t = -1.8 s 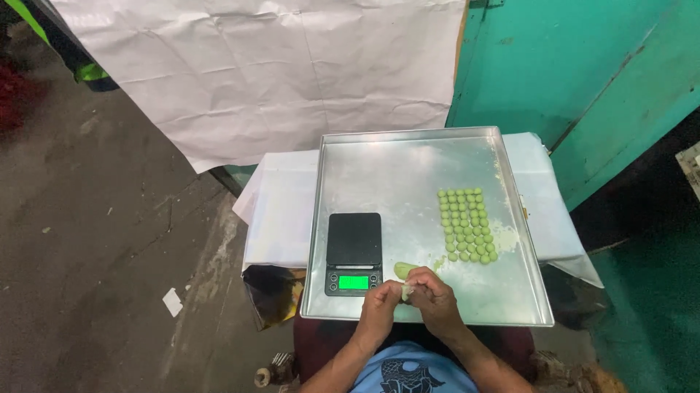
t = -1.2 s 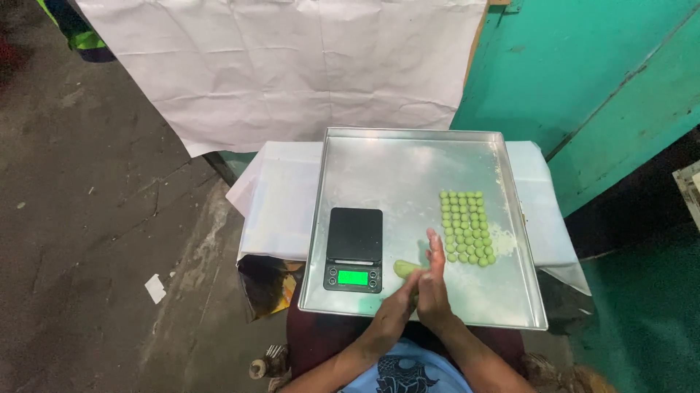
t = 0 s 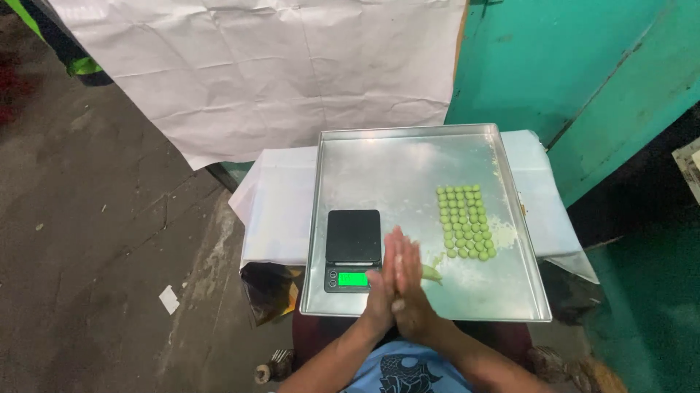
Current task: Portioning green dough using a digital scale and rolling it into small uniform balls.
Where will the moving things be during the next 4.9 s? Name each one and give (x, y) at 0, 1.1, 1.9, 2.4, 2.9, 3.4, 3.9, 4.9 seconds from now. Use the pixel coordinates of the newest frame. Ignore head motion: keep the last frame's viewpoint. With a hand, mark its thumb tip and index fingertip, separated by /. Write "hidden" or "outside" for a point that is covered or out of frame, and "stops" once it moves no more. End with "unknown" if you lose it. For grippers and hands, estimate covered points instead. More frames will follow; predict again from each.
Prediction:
left hand: (376, 273)/(386, 231) (369, 274)/(381, 236) (366, 285)/(383, 239) (362, 286)/(372, 238) (361, 288)/(374, 239) (377, 295)/(392, 248) (381, 294)/(394, 247) (372, 287)/(385, 243)
right hand: (399, 304)/(401, 262) (389, 314)/(388, 262) (394, 281)/(409, 235) (388, 286)/(398, 242) (401, 289)/(411, 242) (412, 282)/(426, 239) (410, 287)/(430, 243) (392, 293)/(406, 240)

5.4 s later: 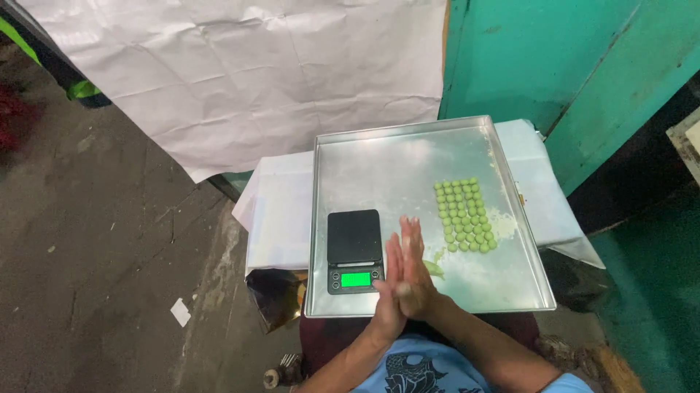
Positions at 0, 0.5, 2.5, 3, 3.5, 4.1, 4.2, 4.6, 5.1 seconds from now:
left hand: (384, 265)/(398, 235) (385, 285)/(390, 245) (364, 297)/(376, 247) (383, 253)/(386, 235) (355, 284)/(371, 238) (347, 278)/(364, 232) (351, 273)/(360, 230) (352, 278)/(362, 231) (359, 293)/(375, 243)
right hand: (398, 273)/(407, 229) (394, 289)/(407, 246) (386, 281)/(398, 245) (391, 272)/(393, 232) (378, 273)/(384, 237) (380, 281)/(382, 237) (376, 300)/(374, 254) (380, 288)/(382, 246) (406, 285)/(382, 248)

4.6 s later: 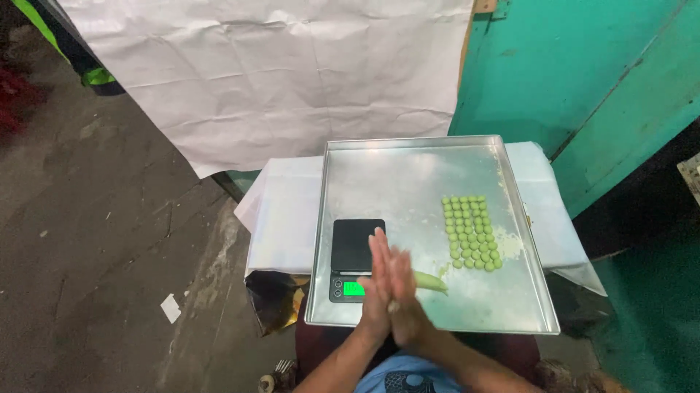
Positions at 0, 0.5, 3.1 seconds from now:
left hand: (360, 284)/(371, 237) (367, 299)/(385, 249) (359, 284)/(376, 243)
right hand: (390, 296)/(393, 253) (416, 294)/(393, 255) (372, 293)/(372, 242)

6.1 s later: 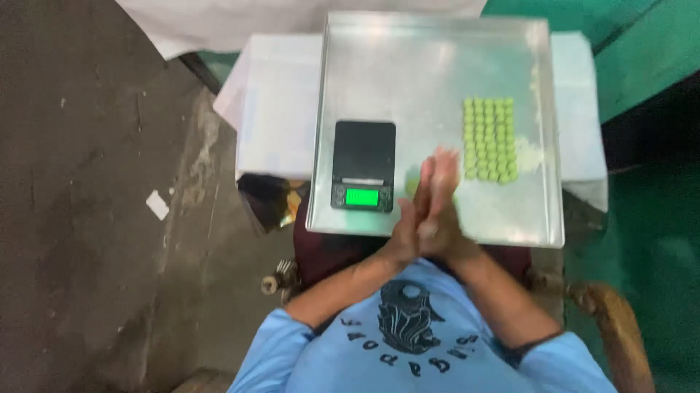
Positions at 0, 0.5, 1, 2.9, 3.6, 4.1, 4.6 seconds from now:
left hand: (401, 197)/(424, 162) (427, 208)/(451, 170) (429, 204)/(456, 170) (358, 243)/(374, 187) (369, 219)/(400, 172) (395, 210)/(431, 189) (372, 214)/(401, 173)
right hand: (414, 209)/(431, 164) (453, 201)/(489, 165) (465, 246)/(491, 170) (390, 256)/(376, 211) (406, 230)/(410, 177) (417, 225)/(427, 176) (414, 228)/(428, 177)

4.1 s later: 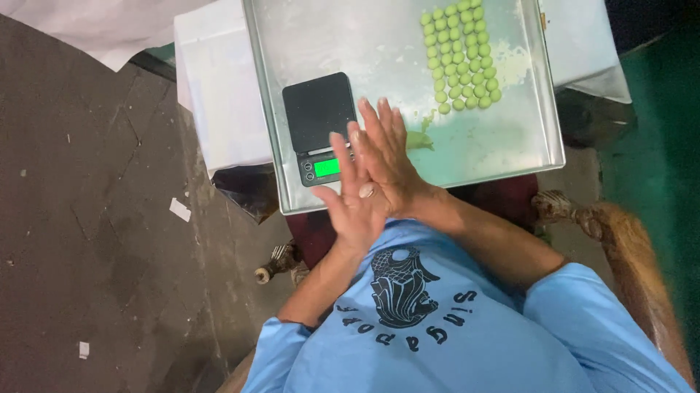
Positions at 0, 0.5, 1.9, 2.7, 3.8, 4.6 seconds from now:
small green dough ball: hidden hidden (415, 62) (416, 25) hidden hidden
small thin dough cutter: hidden hidden hidden (423, 8) (435, 137) (441, 150)
left hand: (354, 176)/(383, 143) (318, 192)/(342, 136) (300, 170)/(332, 131) (290, 175)/(314, 141) (430, 168)/(430, 142) (428, 164)/(428, 142)
right hand: (361, 195)/(351, 140) (363, 197)/(358, 138) (415, 71)/(417, 54) (451, 6)/(422, 10) (431, 148)/(430, 127) (442, 152)/(443, 145)

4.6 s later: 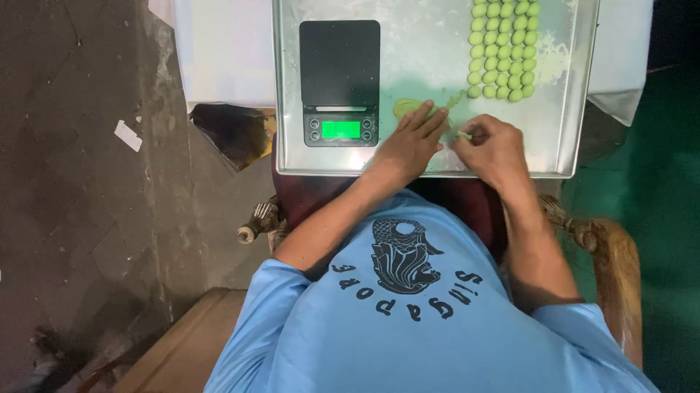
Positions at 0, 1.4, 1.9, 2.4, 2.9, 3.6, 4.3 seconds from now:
small flat piece of green dough: (464, 134) (350, 75) (337, 74) stops
small thin dough cutter: (460, 135) (442, 139) (438, 137) (441, 136) (448, 129) (453, 120) (452, 138)
left hand: (442, 147)/(445, 123) (348, 79)/(348, 81) (312, 63)/(314, 39) (318, 66)/(318, 43) (323, 67)/(325, 46) (449, 153)/(454, 124) (444, 143)/(454, 129)
right hand: (461, 138)/(464, 131) (443, 139)/(438, 144) (440, 138)/(437, 139) (445, 137)/(441, 134) (449, 133)/(449, 126) (450, 122)/(449, 117) (457, 135)/(450, 132)

